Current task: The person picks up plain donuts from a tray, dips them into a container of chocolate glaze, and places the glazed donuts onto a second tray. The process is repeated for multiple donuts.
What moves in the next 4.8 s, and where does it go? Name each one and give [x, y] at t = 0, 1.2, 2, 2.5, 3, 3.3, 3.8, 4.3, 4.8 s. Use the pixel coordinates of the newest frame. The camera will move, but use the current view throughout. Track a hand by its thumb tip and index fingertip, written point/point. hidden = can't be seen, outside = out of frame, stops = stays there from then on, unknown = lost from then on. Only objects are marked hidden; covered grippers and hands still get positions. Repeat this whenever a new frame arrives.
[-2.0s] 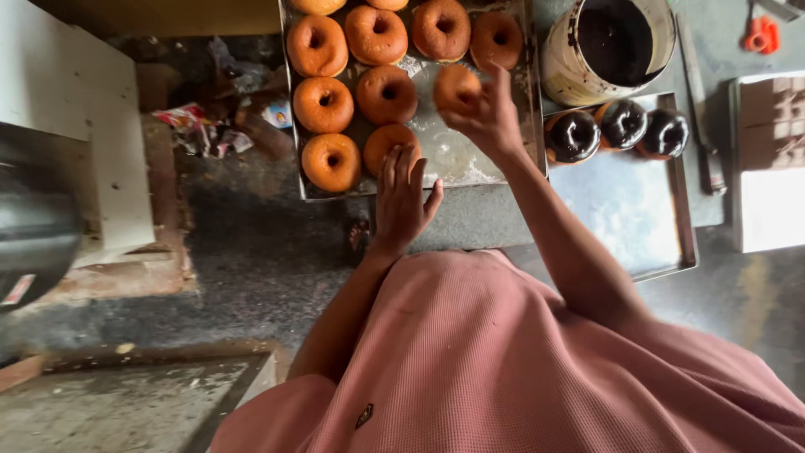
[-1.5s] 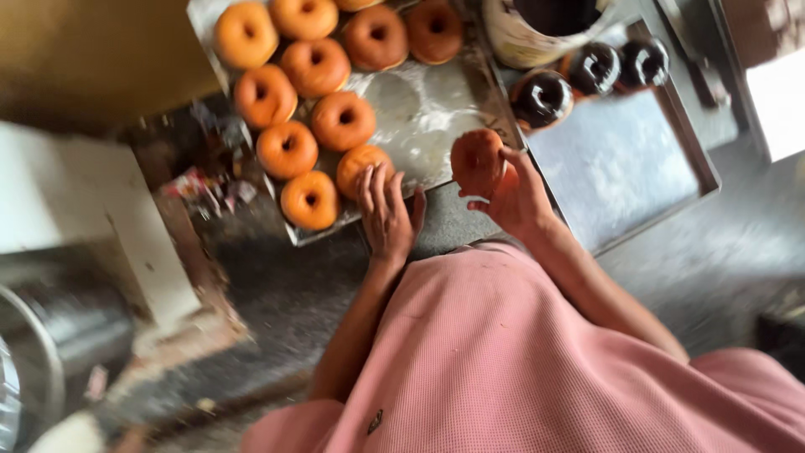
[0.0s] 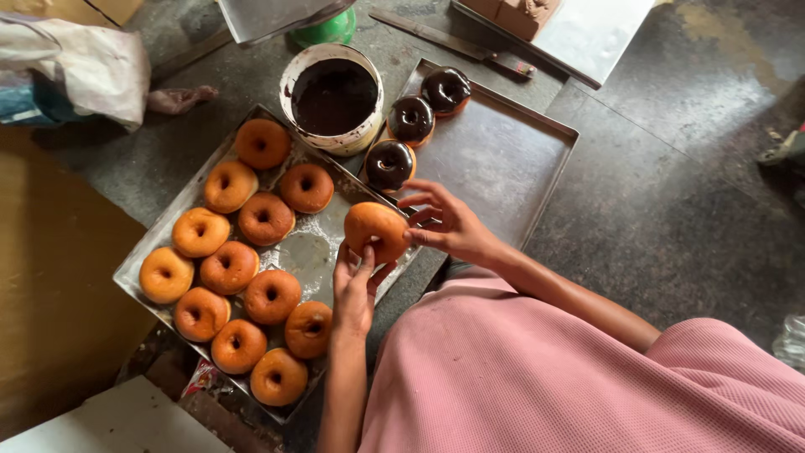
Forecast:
ring donut: [376, 232] [359, 298] [312, 99] [324, 113] [278, 125] [275, 12] [303, 50] [319, 92] [302, 74]
left hand: [368, 247]/[364, 231] [359, 282]/[359, 250] [324, 317]/[300, 322] [328, 311]/[295, 323] [325, 311]/[295, 323] [325, 313]/[293, 324] [321, 314]/[292, 324] [323, 315]/[296, 324] [324, 313]/[298, 320]
right hand: [410, 237]/[404, 187] [400, 306]/[347, 258] [342, 93]/[298, 56] [351, 99]/[317, 79] [328, 84]/[287, 57] outside [343, 15]/outside [354, 52]/[326, 17] [349, 2]/[323, 1]

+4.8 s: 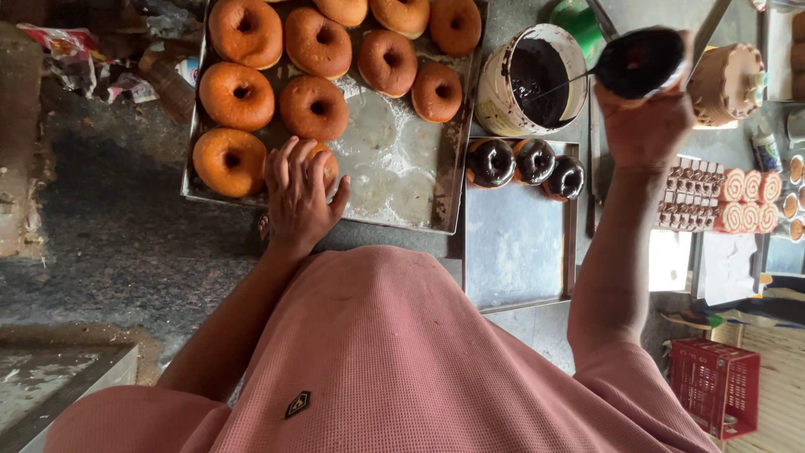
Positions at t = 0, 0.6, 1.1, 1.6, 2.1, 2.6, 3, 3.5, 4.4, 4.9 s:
ring donut: [642, 64] [632, 58] [607, 80] [601, 116] [504, 232] [488, 209] stops
ring donut: [312, 167] [312, 167] [312, 167] [312, 167] [312, 167] [318, 166] [317, 163] [428, 178] [607, 72] [549, 75]
left hand: [344, 176]/[324, 152] [343, 173]/[322, 150] [343, 174]/[323, 149] [345, 174]/[324, 151] [353, 175]/[333, 152] [348, 178]/[324, 139] [343, 185]/[310, 120] [437, 218]/[419, 120] [347, 175]/[323, 144] [343, 172]/[320, 143]
right hand: [666, 72]/[662, 47] [638, 66]/[627, 57] [636, 92]/[605, 74] [603, 147]/[598, 122] [516, 256]/[503, 246] [527, 244]/[518, 239] [501, 178]/[497, 166] [463, 202]/[447, 139] [592, 105]/[622, 52] [539, 91]/[554, 49]

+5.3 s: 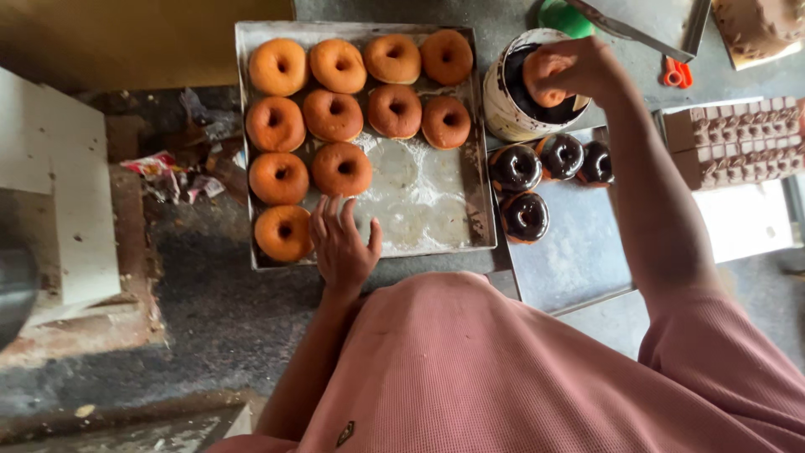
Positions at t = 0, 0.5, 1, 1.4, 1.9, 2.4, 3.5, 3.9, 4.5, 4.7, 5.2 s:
ring donut: [547, 76] [581, 52] [551, 88] [599, 51] [600, 53] [612, 61] [584, 62] [585, 61] [544, 78] [550, 80] [553, 72]
right hand: [542, 91]/[544, 54] [575, 64]/[577, 29] [542, 102]/[543, 65] [619, 52]/[613, 30] [656, 30]/[621, 42] [638, 75]/[639, 18] [591, 72]/[593, 33] [592, 65]/[585, 32] [537, 95]/[533, 58] [544, 98]/[537, 62] [547, 72]/[546, 50]

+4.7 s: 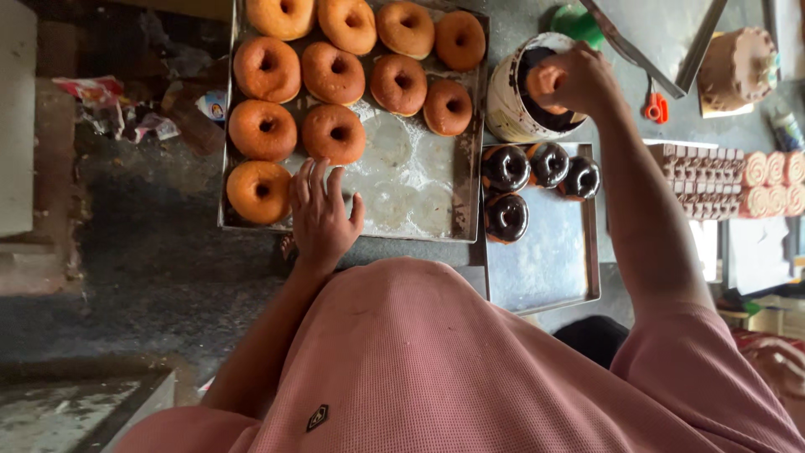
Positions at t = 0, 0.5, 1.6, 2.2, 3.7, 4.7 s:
ring donut: [550, 86] [557, 78] [627, 54] [642, 55] [540, 84] [539, 81]
right hand: [542, 102]/[542, 65] [552, 77]/[555, 54] [645, 73]/[660, 34] [676, 68]/[655, 49] [540, 119]/[528, 77] [532, 108]/[535, 52]

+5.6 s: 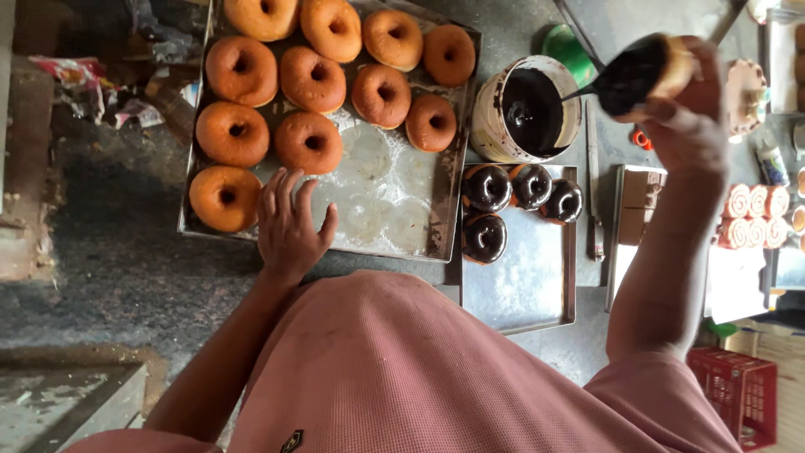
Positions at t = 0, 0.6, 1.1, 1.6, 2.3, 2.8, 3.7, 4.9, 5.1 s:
ring donut: [645, 77] [576, 114] [612, 106] [627, 102] [619, 102] [599, 112] [594, 105] [635, 100] [636, 103]
left hand: [329, 203]/[309, 179] [354, 201]/[317, 158] [569, 164]/[571, 70] [616, 142]/[611, 63] [533, 172]/[530, 99] [546, 189]/[559, 104] [498, 192]/[528, 121] [609, 168]/[603, 98] [571, 166]/[568, 94]
right hand: [650, 109]/[675, 47] [575, 131]/[601, 84] [605, 131]/[638, 86] [618, 133]/[660, 80] [628, 113]/[640, 89] [627, 113]/[609, 103] [630, 117]/[602, 107] [644, 125]/[666, 82] [643, 126]/[665, 84]

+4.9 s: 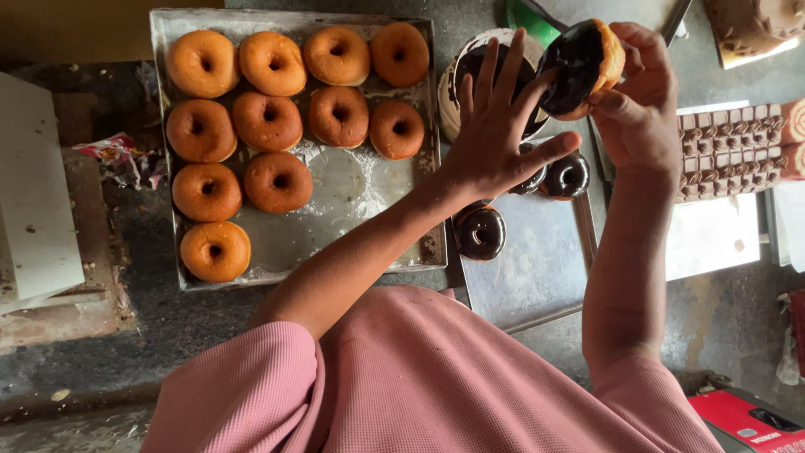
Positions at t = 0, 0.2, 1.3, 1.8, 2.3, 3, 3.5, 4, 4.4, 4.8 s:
ring donut: [580, 69] [584, 71] [580, 65] [603, 146] [528, 218] stops
plain ring donut: [278, 182] [278, 182] [278, 182] [278, 182] [278, 182] [278, 182] [317, 207] [327, 193] [415, 185] [560, 247]
left hand: [572, 149]/[556, 69] [537, 151]/[518, 73] [535, 41]/[543, 11] unknown
right hand: [598, 95]/[618, 36] [599, 95]/[619, 38] [603, 95]/[624, 24] [644, 158]/[612, 138] [574, 243]/[566, 235] [316, 209]/[329, 163] [340, 234]/[354, 176] unknown

